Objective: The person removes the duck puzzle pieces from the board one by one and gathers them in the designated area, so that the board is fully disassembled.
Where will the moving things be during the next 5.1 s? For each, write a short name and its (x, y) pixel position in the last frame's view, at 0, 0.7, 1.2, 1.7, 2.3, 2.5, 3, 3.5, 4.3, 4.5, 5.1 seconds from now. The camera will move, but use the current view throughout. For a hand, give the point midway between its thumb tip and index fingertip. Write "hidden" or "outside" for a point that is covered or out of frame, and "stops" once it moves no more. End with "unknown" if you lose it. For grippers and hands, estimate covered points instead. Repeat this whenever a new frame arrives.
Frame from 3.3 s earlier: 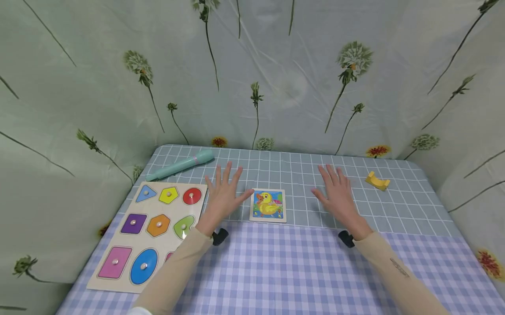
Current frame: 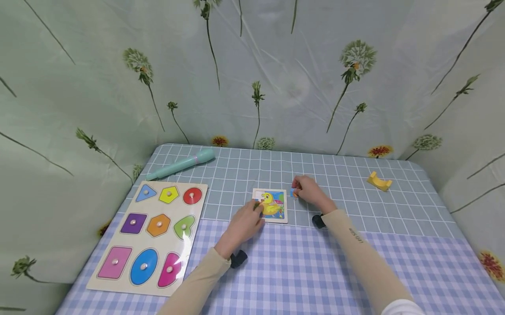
duck head puzzle piece: (268, 197) (268, 197) (268, 196) (271, 192) (306, 193) (306, 193) hidden hidden hidden (306, 194) (306, 194)
blue and green corner puzzle piece: (279, 196) (279, 196) (279, 196) (279, 196) (279, 196) (279, 196) (279, 196) (280, 196) (285, 190) (302, 187) (320, 193)
left hand: (261, 214) (268, 216) (268, 216) (268, 217) (269, 216) (268, 217) (273, 217) stops
right hand: (293, 191) (269, 196) (266, 198) (271, 189) (307, 191) (307, 192) (297, 191) (277, 201) (283, 189) (300, 186) (321, 191)

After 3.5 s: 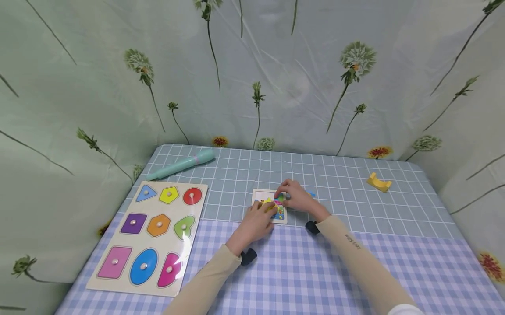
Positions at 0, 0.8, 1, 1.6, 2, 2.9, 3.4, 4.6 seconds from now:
blue and green corner puzzle piece: (280, 196) (284, 190) (302, 187) (319, 194) stops
pink and yellow duck tail puzzle piece: (279, 205) (279, 205) (279, 205) (279, 205) (279, 205) (279, 205) (279, 203) (320, 206)
right hand: (277, 202) (283, 189) (300, 186) (321, 192) (320, 193) (282, 201) (278, 203) (321, 205)

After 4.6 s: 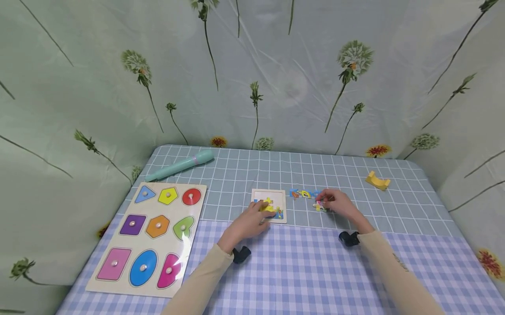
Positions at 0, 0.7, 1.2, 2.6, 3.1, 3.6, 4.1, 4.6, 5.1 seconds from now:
yellow duck body puzzle piece: (268, 205) (268, 205) (268, 205) (295, 200) (306, 205) stops
left hand: (271, 220) (270, 218) (264, 219) (265, 221) (264, 221) (264, 220) (254, 220) stops
right hand: (319, 204) (311, 201) (273, 202) (295, 195) (307, 200) (307, 202) (281, 201) (260, 205) (259, 202)

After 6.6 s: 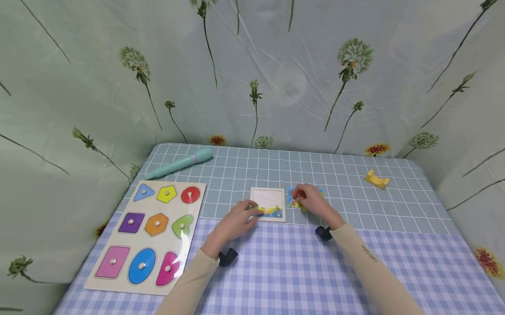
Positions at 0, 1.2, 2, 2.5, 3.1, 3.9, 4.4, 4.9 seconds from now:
blue water corner puzzle piece: (277, 213) (277, 212) (285, 210) (320, 216) stops
yellow and blue duck belly puzzle piece: (268, 213) (268, 213) (268, 213) (268, 213) (268, 213) (268, 213) (265, 210) (288, 212)
right hand: (294, 200) (276, 211) (285, 206) (321, 213) (322, 215) (266, 212) (263, 210) (287, 208)

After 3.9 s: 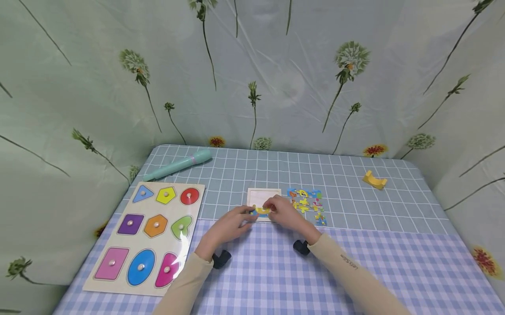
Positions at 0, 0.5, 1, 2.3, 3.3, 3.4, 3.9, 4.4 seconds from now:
yellow and blue duck belly puzzle piece: (264, 212) (263, 210) (286, 212) (303, 217) stops
green and blue corner puzzle piece: (256, 212) (256, 212) (256, 212) (256, 212) (254, 210) (254, 210) (272, 208) (293, 213)
right hand: (265, 213) (262, 211) (286, 208) (294, 213) (253, 210) (253, 209) (271, 202) (293, 208)

